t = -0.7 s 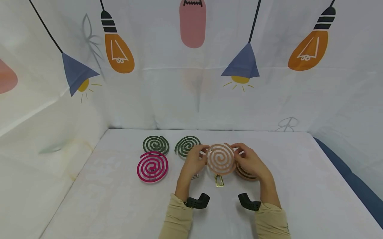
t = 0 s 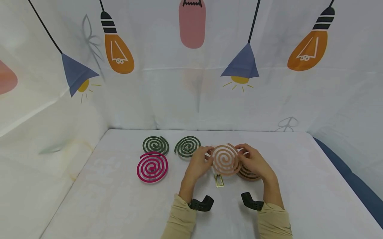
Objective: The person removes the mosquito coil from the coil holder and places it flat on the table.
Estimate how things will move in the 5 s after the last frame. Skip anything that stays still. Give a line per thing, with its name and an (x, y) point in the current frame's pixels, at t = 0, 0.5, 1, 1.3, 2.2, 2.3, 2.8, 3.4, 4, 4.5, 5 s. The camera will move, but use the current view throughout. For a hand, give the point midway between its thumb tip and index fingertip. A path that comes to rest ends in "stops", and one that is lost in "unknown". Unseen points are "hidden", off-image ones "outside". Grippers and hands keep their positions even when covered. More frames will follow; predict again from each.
tan mosquito coil: (226, 160) (229, 160) (232, 161) (234, 161) (240, 163) (240, 163) (242, 164) (244, 165) stops
left hand: (214, 155) (217, 156) (220, 157) (222, 158) (228, 161) (228, 161) (229, 162) (233, 165) (233, 168) stops
right hand: (238, 153) (241, 153) (244, 153) (246, 152) (252, 153) (252, 154) (253, 154) (254, 152) (251, 154) stops

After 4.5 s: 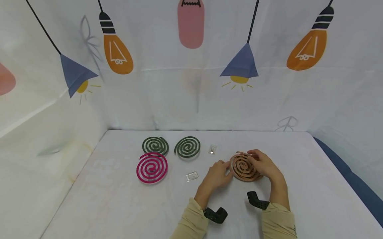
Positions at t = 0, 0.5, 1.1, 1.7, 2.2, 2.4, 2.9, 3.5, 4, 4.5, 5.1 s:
left hand: (233, 169) (234, 169) (226, 159) (213, 149) (212, 149) (209, 147) (200, 144) (187, 141) (185, 143) (185, 146) (183, 146)
right hand: (250, 156) (249, 155) (243, 152) (238, 152) (236, 151) (236, 148) (229, 148) (214, 152) (210, 153) (205, 152) (201, 155)

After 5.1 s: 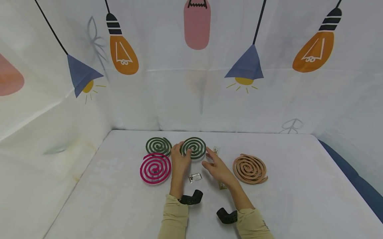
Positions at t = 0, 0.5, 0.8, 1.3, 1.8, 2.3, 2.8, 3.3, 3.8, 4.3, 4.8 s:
green mosquito coil: (193, 148) (193, 149) (193, 150) (193, 148) (195, 147) (199, 146) (201, 146) (204, 148) (208, 150) (211, 150) (213, 151)
left hand: (187, 147) (184, 147) (183, 148) (182, 147) (183, 145) (188, 146) (189, 146) (192, 147) (196, 149) (199, 149) (201, 150)
right hand: (205, 156) (205, 156) (205, 156) (206, 155) (207, 153) (213, 148) (215, 148) (218, 148) (222, 147) (224, 148) (226, 148)

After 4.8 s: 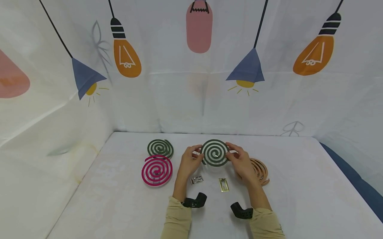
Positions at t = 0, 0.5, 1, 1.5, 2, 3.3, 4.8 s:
green mosquito coil: (214, 153) (217, 153) (220, 154) (224, 154) (226, 154) (233, 155) (243, 159)
left hand: (203, 151) (205, 152) (208, 153) (212, 154) (214, 154) (221, 157) (232, 162)
right hand: (228, 150) (231, 149) (234, 149) (238, 149) (239, 149) (247, 149) (257, 150)

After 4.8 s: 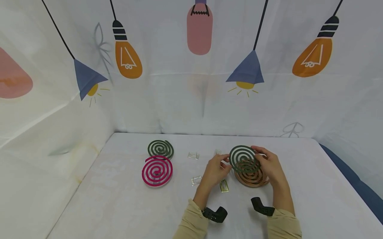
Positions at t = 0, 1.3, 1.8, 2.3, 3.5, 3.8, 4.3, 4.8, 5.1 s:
green mosquito coil: (243, 159) (249, 166) (249, 169) (249, 171) stops
left hand: (232, 162) (237, 169) (237, 171) (237, 172) (237, 172) (235, 170) (228, 163) (215, 157) (213, 156)
right hand: (257, 151) (261, 158) (260, 161) (260, 163) (259, 164) (258, 163) (250, 155) (244, 152) (236, 154)

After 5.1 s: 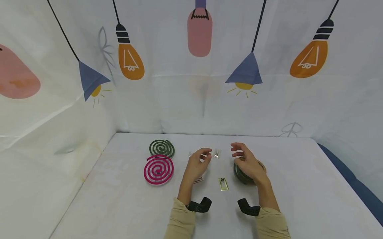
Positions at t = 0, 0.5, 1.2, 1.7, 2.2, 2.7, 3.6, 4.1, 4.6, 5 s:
left hand: (212, 155) (205, 154) (189, 154) (176, 156) (163, 155) (144, 158) (145, 165) (145, 166) (144, 164) (145, 162)
right hand: (235, 153) (222, 156) (206, 162) (196, 166) (186, 167) (176, 166) (170, 169) (169, 168) stops

